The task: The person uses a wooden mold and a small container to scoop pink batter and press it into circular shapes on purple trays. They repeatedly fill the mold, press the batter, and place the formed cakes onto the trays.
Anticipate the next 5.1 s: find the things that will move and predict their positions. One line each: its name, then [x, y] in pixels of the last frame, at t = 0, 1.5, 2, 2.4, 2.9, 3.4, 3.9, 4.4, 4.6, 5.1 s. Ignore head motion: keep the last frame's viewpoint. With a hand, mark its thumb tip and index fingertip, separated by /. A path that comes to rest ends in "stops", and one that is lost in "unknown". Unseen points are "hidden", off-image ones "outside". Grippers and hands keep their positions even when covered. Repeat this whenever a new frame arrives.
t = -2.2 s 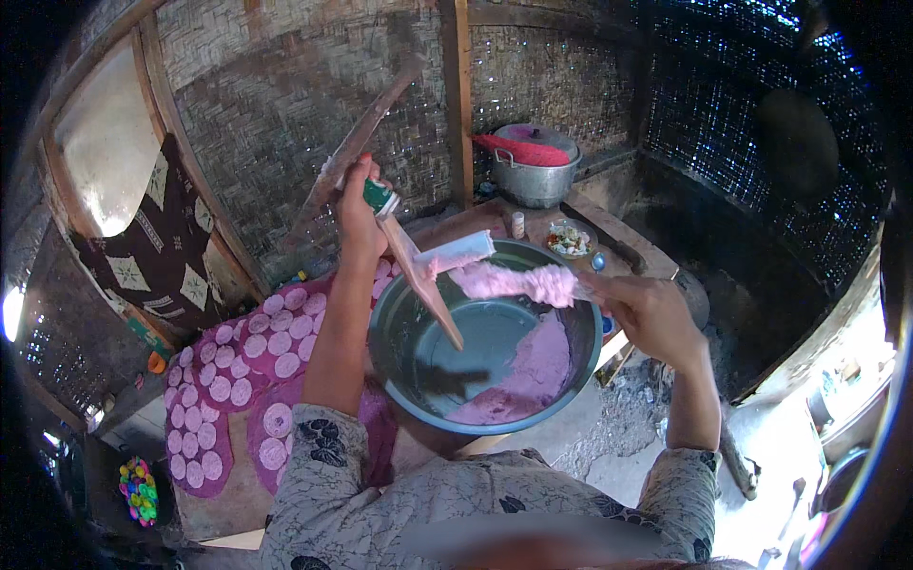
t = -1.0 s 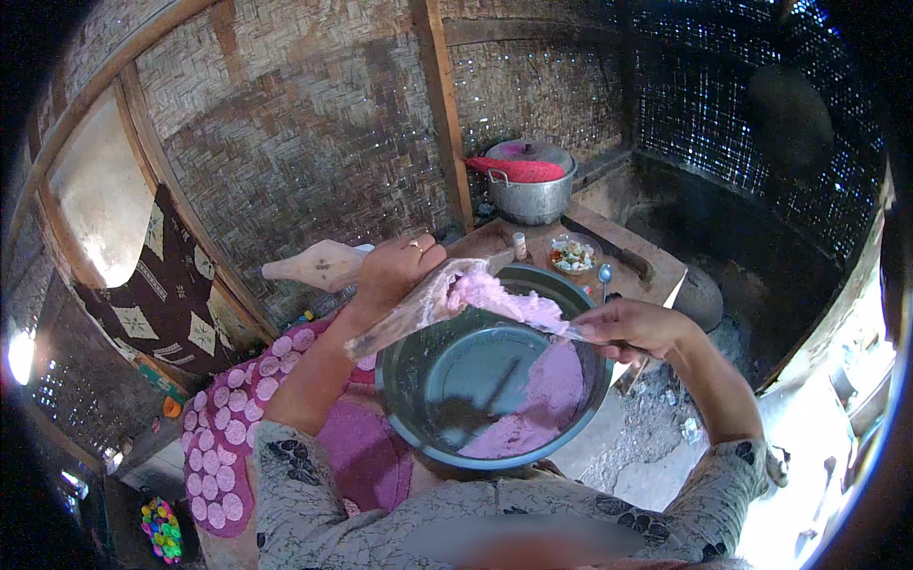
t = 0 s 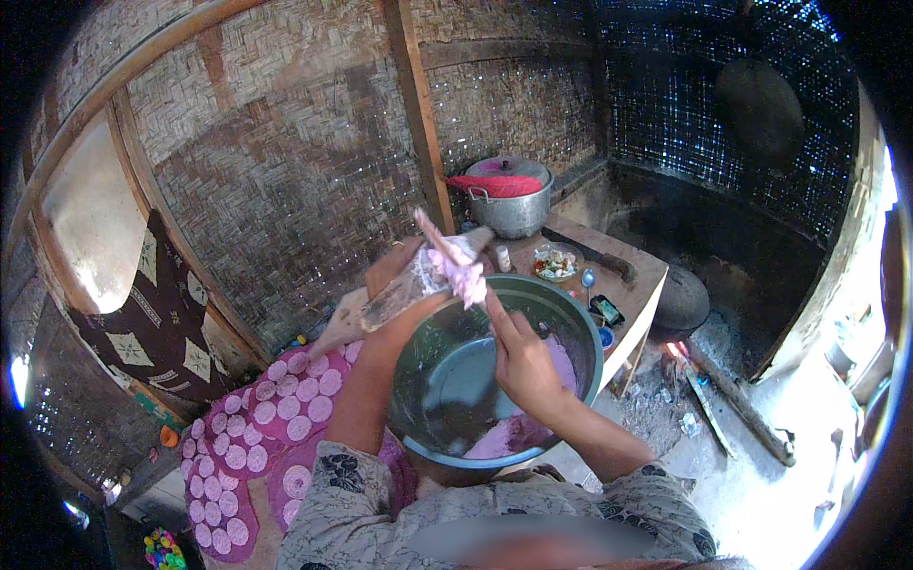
dark wooden press handle with green tube: [424, 279] [224, 426] [252, 524] [270, 518] [225, 456] [287, 458] [288, 459] [281, 466] [305, 464] [235, 481]
light wooden plunger with white piston: [347, 319] [344, 467] [247, 484] [246, 485] [218, 412] [283, 426] [285, 440] [282, 447] [301, 439] [239, 461]
wooden spatula: [464, 271] [531, 412] stops
left hand: [454, 277]/[438, 249] [231, 422]/[243, 412] [286, 536]/[281, 505] [292, 533]/[288, 493] [145, 398]/[172, 364] [231, 425]/[243, 410] [236, 433]/[245, 423] [230, 432]/[237, 425] [235, 439]/[239, 432] [171, 465]/[177, 465]
right hand: [499, 331]/[492, 291] [350, 418]/[312, 456] [275, 538]/[251, 470] [269, 527]/[252, 468] [264, 408]/[291, 478] [289, 420]/[314, 467] [292, 439]/[319, 465] [286, 434]/[299, 465] [298, 441]/[287, 463] [319, 467]/[322, 461]

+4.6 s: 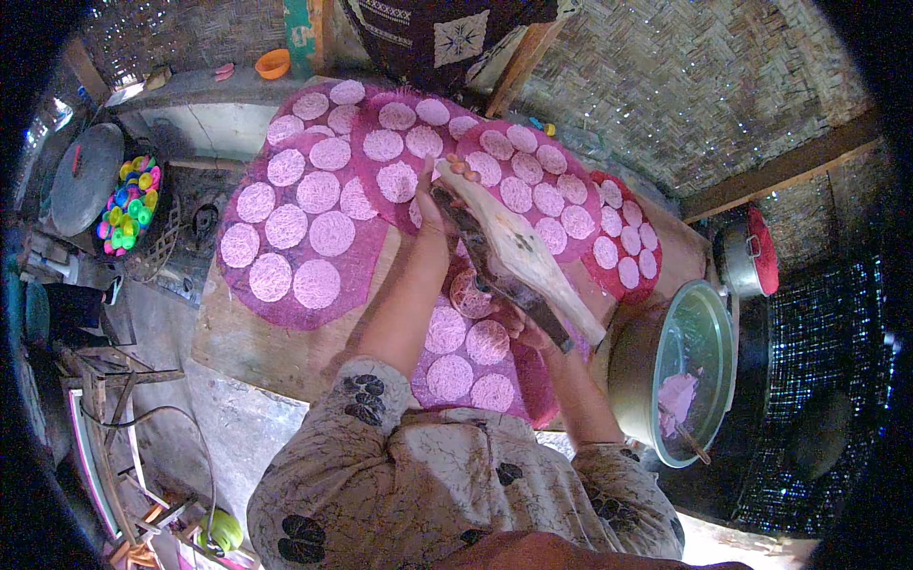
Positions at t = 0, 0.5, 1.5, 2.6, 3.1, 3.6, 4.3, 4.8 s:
dark wooden press handle with green tube: [492, 274] [428, 248] [298, 436] [569, 392] [548, 378] [554, 363] [539, 372] [546, 361]
light wooden plunger with white piston: [519, 251] [469, 234] [353, 433] [623, 383] [576, 367] [579, 358] [564, 369] [571, 361]
small ring mold: [474, 294] [473, 295] [527, 375] [530, 389] stops
left hand: [420, 160]/[438, 161] [307, 132]/[338, 150] [193, 459]/[301, 439] [562, 234]/[623, 273] [502, 265]/[531, 276] [513, 255]/[540, 270] [499, 271]/[526, 287] [508, 257]/[537, 275]
right hand: [538, 265]/[494, 267] [501, 289]/[502, 281] [551, 370]/[555, 371] [635, 414]/[576, 415] [604, 387]/[569, 416] [603, 385]/[578, 410] [589, 394]/[570, 421] [596, 391]/[581, 420]

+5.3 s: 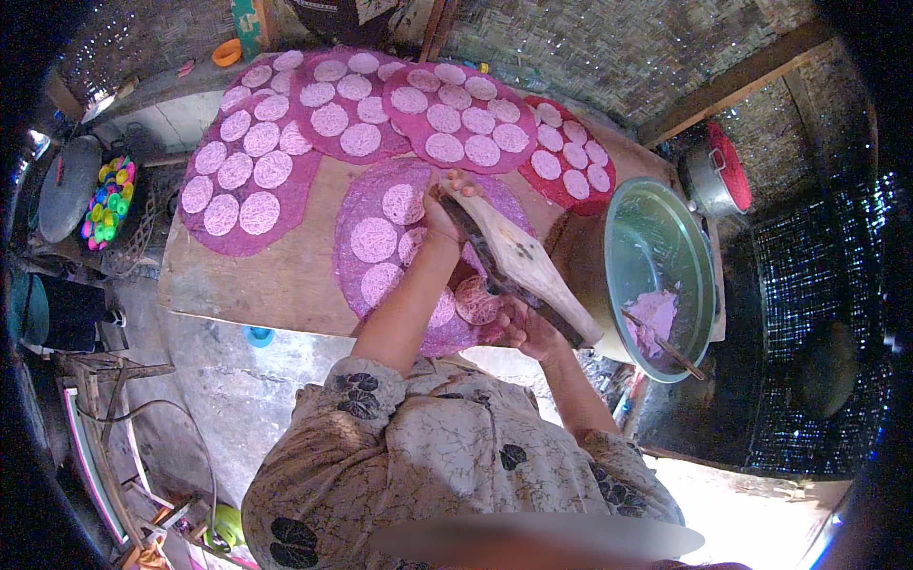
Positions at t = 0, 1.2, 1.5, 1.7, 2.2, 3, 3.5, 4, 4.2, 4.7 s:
dark wooden press handle with green tube: [496, 271] [224, 335] [219, 337] [217, 322] [459, 228] [464, 218] [471, 237] [472, 236] [477, 227] [392, 251]
light wooden plunger with white piston: [519, 256] [290, 343] [287, 343] [282, 342] [495, 222] [485, 206] [492, 230] [491, 222] [495, 211] [408, 223]
small ring mold: [478, 301] [471, 248] [466, 250] stops
left hand: [430, 171]/[438, 177] [123, 336]/[209, 359] [119, 335]/[207, 358] [88, 306]/[180, 352] [376, 101]/[418, 115] [395, 140]/[412, 147] [406, 158]/[427, 164] [400, 149]/[407, 158] [395, 151]/[399, 157] [228, 149]/[258, 174]
right hand: [534, 288]/[501, 290] [468, 273]/[488, 217] [467, 274]/[483, 222] [473, 266]/[491, 219] [535, 247]/[504, 285] [515, 215]/[528, 259] [524, 239]/[528, 275] [537, 220]/[489, 240] [515, 232]/[479, 247] [479, 274]/[491, 235]

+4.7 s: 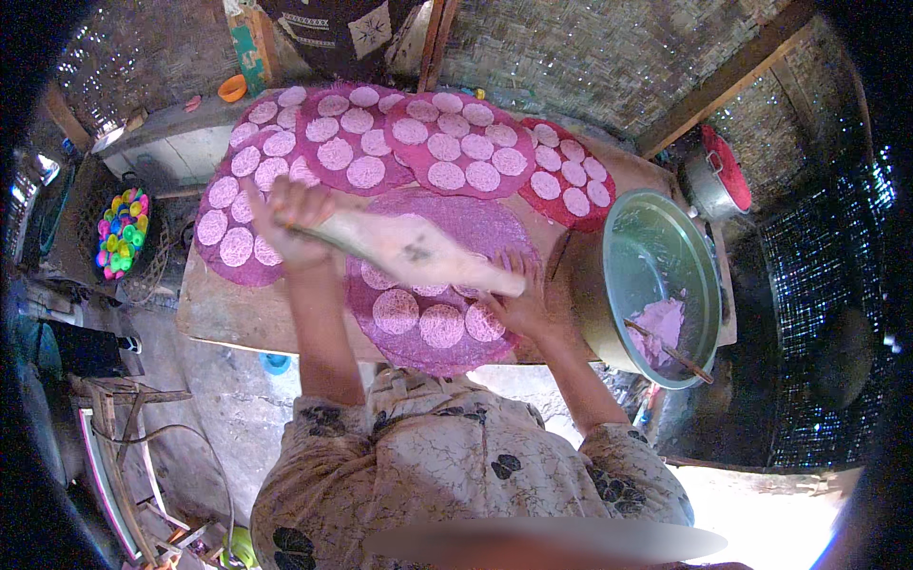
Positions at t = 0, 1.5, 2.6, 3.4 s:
dark wooden press handle with green tube: [399, 278] [634, 354] [652, 355] [724, 258]
light wooden plunger with white piston: [414, 251] hidden [661, 325] [727, 282]
left hand: [241, 187]/[271, 210] [221, 516]/outside [663, 351]/[669, 321] [710, 315]/[722, 295]
right hand: [487, 297]/[497, 257] [627, 391]/[588, 369] [696, 371]/[681, 362] [747, 352]/[766, 331]

